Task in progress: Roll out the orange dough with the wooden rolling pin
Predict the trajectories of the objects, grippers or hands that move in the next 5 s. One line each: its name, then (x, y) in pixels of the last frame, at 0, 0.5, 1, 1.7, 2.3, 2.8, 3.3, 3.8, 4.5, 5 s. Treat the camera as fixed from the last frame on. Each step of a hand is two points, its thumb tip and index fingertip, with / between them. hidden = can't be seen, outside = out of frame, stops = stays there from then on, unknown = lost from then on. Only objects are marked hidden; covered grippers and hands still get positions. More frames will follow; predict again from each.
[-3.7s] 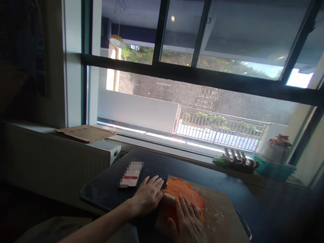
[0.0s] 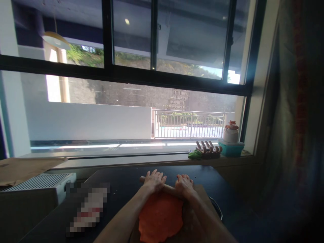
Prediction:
wooden rolling pin: (164, 187) (159, 195) (152, 200) (158, 208) (156, 208) (167, 228) (166, 227) (167, 227) (169, 233) (163, 212)
orange dough: (161, 215) (160, 215) (162, 212) (162, 217) (160, 216) (159, 211) (159, 209) (156, 209) (158, 210) (157, 203)
left hand: (165, 177)/(164, 175) (155, 196)/(157, 184) (145, 208)/(149, 196) (147, 222)/(154, 207) (147, 216)/(147, 205) outside/(163, 222) outside/(163, 223) unknown
right hand: (178, 180)/(176, 178) (172, 191)/(170, 186) (160, 182)/(162, 177) (158, 193)/(159, 184) (155, 190)/(158, 183) (174, 225)/(172, 203) (173, 221)/(170, 202) (158, 196)/(157, 187) (163, 203)/(163, 193) (162, 189)/(161, 183)

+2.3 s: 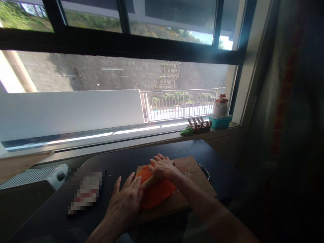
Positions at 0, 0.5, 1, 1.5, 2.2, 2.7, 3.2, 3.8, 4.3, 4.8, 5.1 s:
wooden rolling pin: (150, 182) (161, 194) (161, 194) (162, 193) (163, 198) (158, 183) (159, 187) (158, 186) (154, 178) stops
orange dough: (154, 187) (153, 183) (153, 182) (151, 182) (152, 183) (152, 178) (150, 180) (151, 179) (148, 177) (152, 183) (156, 186)
left hand: (142, 189)/(142, 180) (153, 208)/(158, 191) (154, 207)/(158, 191) unknown
right hand: (148, 167)/(151, 161) (167, 191)/(165, 175) (166, 189)/(163, 175) (151, 172)/(150, 165) (156, 177)/(156, 169) (155, 166)/(154, 161) (156, 171)/(153, 168) (156, 170)/(155, 167) (151, 161)/(150, 158) (152, 159)/(152, 155) (152, 160)/(153, 156)

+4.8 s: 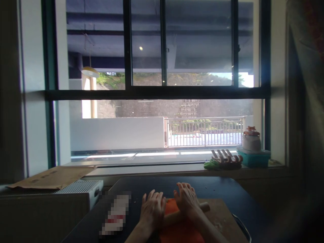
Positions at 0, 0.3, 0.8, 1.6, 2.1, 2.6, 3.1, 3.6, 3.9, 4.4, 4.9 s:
wooden rolling pin: (178, 216) (179, 217) (180, 211) (178, 207) (179, 206) (178, 204) (177, 202) (177, 201) (177, 199) (177, 199) (177, 196)
orange dough: (177, 224) (181, 229) stops
left hand: (164, 199)/(164, 196) (164, 201)/(167, 199) (164, 193)/(163, 192) (162, 191)/(162, 188) (164, 198)/(166, 194) (163, 191)/(165, 188) (166, 192)/(167, 192) (166, 193)/(168, 189) (165, 190)/(166, 187) (164, 189)/(166, 186) (164, 187)/(165, 184)
right hand: (177, 192)/(177, 186) (177, 192)/(178, 187) (177, 188)/(177, 185) (176, 187)/(175, 188) (176, 189)/(177, 196) (174, 188)/(176, 194) (176, 187)/(177, 192) (174, 190)/(175, 197) (175, 186)/(175, 192) (173, 189)/(175, 198) (174, 189)/(175, 194)

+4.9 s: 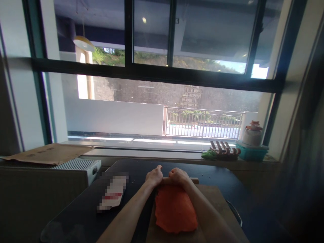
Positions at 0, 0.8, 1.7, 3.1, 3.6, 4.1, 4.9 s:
wooden rolling pin: (173, 180) (168, 191) (167, 200) (174, 197) (175, 194) (176, 188) (176, 185)
left hand: (161, 171)/(162, 169) (162, 175)/(160, 169) (162, 182)/(161, 175) (167, 176)/(164, 171) (168, 175)/(166, 170) (166, 166)/(163, 171) (170, 173)/(169, 173)
right hand: (171, 174)/(170, 178) (176, 194)/(174, 196) (177, 218)/(170, 211) (187, 199)/(181, 199) (186, 188)/(185, 192) unknown

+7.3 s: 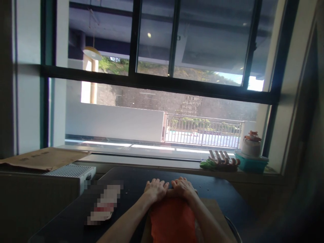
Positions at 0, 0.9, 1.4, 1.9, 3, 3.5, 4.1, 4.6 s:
left hand: (168, 184)/(165, 186) (168, 184)/(165, 188) (168, 187)/(166, 188) (168, 189)/(165, 191) (168, 191)/(167, 190) (167, 185)/(165, 186) (169, 189)/(166, 187) (167, 190)/(165, 192)

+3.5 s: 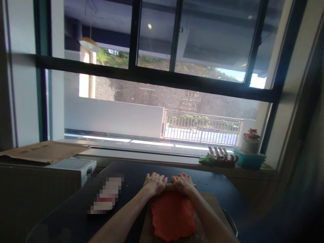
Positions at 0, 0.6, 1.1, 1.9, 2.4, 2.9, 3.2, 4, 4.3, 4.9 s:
wooden rolling pin: (171, 187) (171, 189) (170, 191) (171, 190) (173, 187) (161, 173) (168, 176) (175, 201) (175, 204) (174, 201)
left hand: (167, 179)/(165, 181) (169, 183)/(166, 182) (167, 184)/(164, 186) (167, 184)/(165, 186) (163, 191)/(166, 189) (158, 180)/(157, 182) (165, 183)/(163, 184) (170, 193)/(169, 185) (170, 200)/(169, 188) (170, 193)/(167, 185)
right hand: (174, 178)/(173, 183) (173, 181)/(173, 186) (174, 185)/(173, 187) (178, 182)/(174, 182) (190, 194)/(191, 200) (184, 196)/(182, 190) (190, 200)/(188, 199) (181, 191)/(181, 186) (181, 198)/(182, 189) (180, 193)/(180, 187)

